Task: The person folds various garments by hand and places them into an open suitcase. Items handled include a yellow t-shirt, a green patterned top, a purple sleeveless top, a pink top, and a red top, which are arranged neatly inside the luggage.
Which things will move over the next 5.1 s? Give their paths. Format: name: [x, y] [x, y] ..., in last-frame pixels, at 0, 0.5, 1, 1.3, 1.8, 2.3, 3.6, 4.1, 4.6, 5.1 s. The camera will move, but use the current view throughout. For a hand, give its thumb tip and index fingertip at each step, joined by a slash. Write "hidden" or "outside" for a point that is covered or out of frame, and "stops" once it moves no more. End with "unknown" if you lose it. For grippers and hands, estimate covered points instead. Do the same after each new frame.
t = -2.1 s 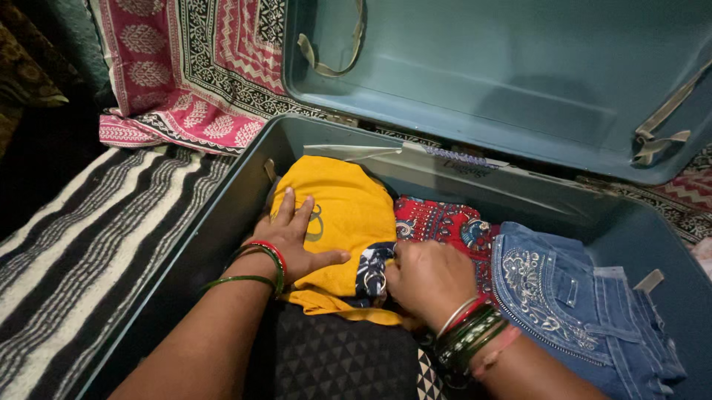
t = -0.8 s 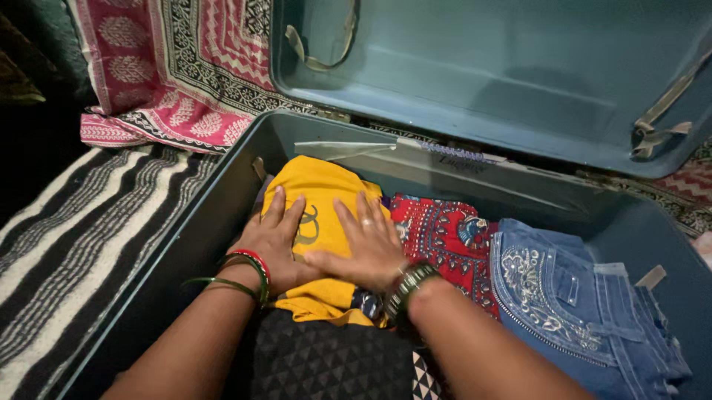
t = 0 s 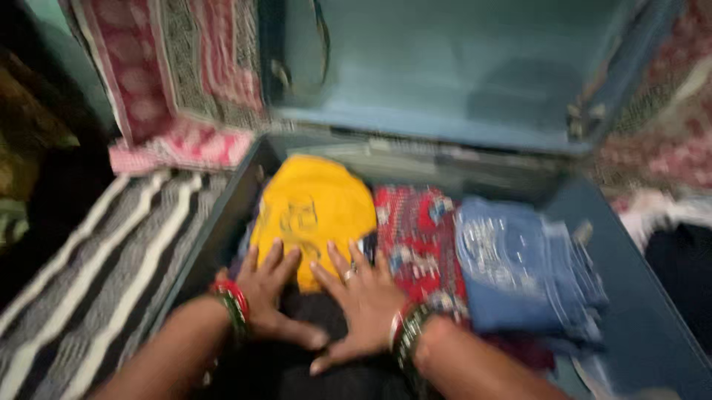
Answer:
left hand: [311, 348]/[292, 251] outside/[289, 284] [341, 326]/[353, 237] [519, 327]/[523, 227] outside outside outside outside outside outside
right hand: [318, 372]/[317, 262] outside/[315, 286] [450, 334]/[442, 229] outside outside outside outside outside unknown

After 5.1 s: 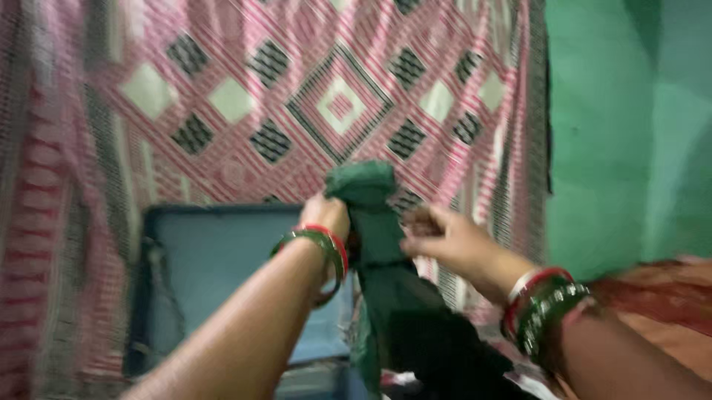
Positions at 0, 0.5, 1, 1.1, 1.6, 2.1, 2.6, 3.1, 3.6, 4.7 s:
green patterned top: [389, 289] [206, 237] [247, 270] [252, 272] [322, 248] [247, 260] [254, 250] [196, 266] [154, 253] [216, 267]
left hand: [336, 218]/[335, 220] [237, 140]/[240, 146] [2, 135]/[26, 149] [19, 153]/[22, 169] [216, 255]/[171, 217] [200, 206]/[173, 192] [124, 144]/[114, 161] [229, 171]/[233, 157] [217, 144]/[225, 159] [222, 179]/[221, 189]
right hand: [405, 241]/[404, 219] [265, 338]/[275, 332] [409, 202]/[409, 202] [428, 194]/[430, 193] [389, 155]/[378, 165] [332, 184]/[338, 195] [367, 179]/[375, 186] [233, 233]/[259, 216] [227, 237]/[234, 214] [373, 187]/[368, 190]

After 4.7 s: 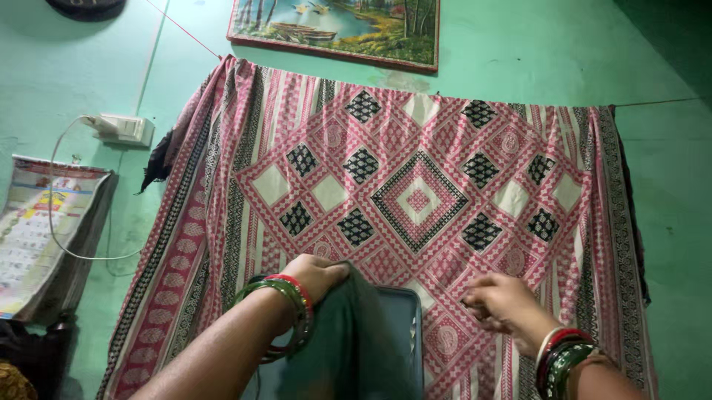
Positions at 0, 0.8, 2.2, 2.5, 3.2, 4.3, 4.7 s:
green patterned top: [350, 344] [407, 271] [384, 288] [384, 314] [288, 311] [350, 300] [364, 306]
left hand: [349, 271]/[343, 277] [393, 249]/[386, 257] [389, 228]/[362, 211] [381, 231]/[377, 219] [293, 200]/[288, 197] [253, 222]/[253, 221] [244, 232]/[243, 216]
right hand: [467, 288]/[461, 289] [404, 232]/[396, 211] [374, 236]/[362, 228] [372, 273]/[371, 249] [414, 297]/[415, 302] [461, 229]/[458, 221] [445, 222]/[455, 232]

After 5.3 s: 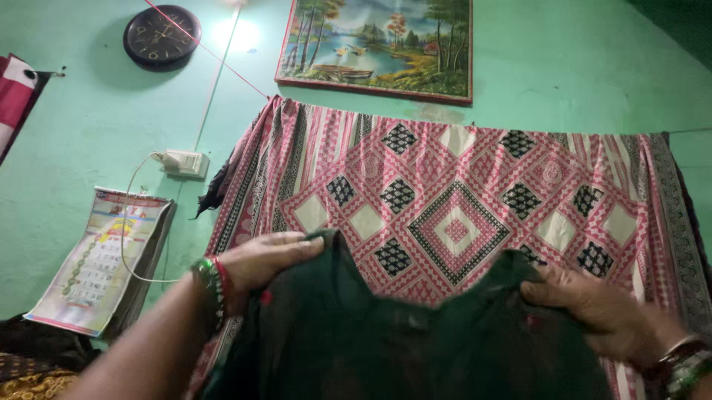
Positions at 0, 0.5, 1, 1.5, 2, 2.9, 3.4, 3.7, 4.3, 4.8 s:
green patterned top: [412, 350] [391, 356] [424, 346] [438, 328] [440, 262] [418, 354] [412, 318] [429, 339] [438, 327] [450, 361]
left hand: [318, 250]/[317, 253] [419, 285]/[414, 279] [411, 294]/[399, 252] [423, 331]/[387, 320] [370, 200]/[343, 178] [403, 272]/[422, 295] [387, 203]/[412, 232] [382, 232]/[400, 283] [378, 223]/[378, 238] [445, 310]/[389, 248]
right hand: [512, 292]/[495, 284] [399, 309]/[391, 273] [444, 261]/[439, 252] [440, 233]/[441, 222] [452, 237]/[470, 143] [462, 282]/[475, 325] [437, 262]/[408, 278] [458, 245]/[444, 247] [471, 241]/[458, 247] [451, 258]/[438, 273]

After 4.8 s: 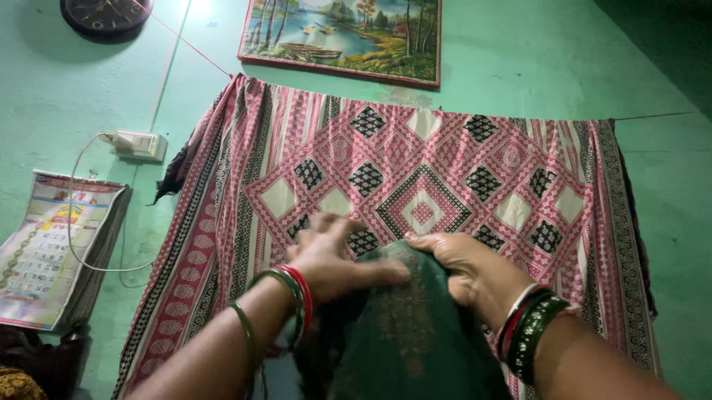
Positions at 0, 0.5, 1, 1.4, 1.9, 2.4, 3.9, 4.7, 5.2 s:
green patterned top: [406, 333] [387, 335] [365, 348] [369, 362] [407, 369] [504, 357] outside outside outside
left hand: [401, 284]/[350, 228] [391, 292]/[366, 283] [392, 278]/[378, 291] [313, 335]/[306, 311] [376, 304]/[353, 302] [455, 321]/[442, 328] outside outside outside
right hand: [410, 236]/[398, 251] [394, 290]/[391, 262] [383, 307]/[371, 291] [391, 306]/[378, 309] [450, 275]/[436, 283] [547, 236]/[537, 241] outside outside outside

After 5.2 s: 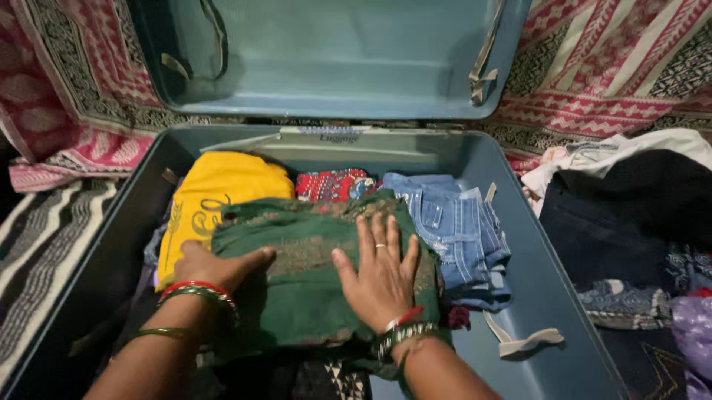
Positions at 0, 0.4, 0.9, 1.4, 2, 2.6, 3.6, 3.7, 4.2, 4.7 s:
green patterned top: [317, 278] [336, 270] [369, 274] [373, 291] [451, 339] [449, 360] [432, 364] [434, 361] [447, 358] [445, 353]
left hand: [266, 252]/[194, 239] [308, 234]/[254, 210] [344, 259]/[302, 232] [373, 255]/[324, 241] [399, 347]/[399, 336] [441, 349]/[419, 280] [379, 382]/[398, 301] [382, 376]/[391, 291] outside/[433, 297] [432, 397]/[434, 301]
right hand: [337, 253]/[364, 216] [350, 220]/[338, 208] [387, 266]/[433, 237] [395, 276]/[383, 257] [459, 313]/[420, 296] outside/[434, 305] outside/[432, 298] outside/[433, 299] outside/[453, 295] [495, 387]/[461, 291]

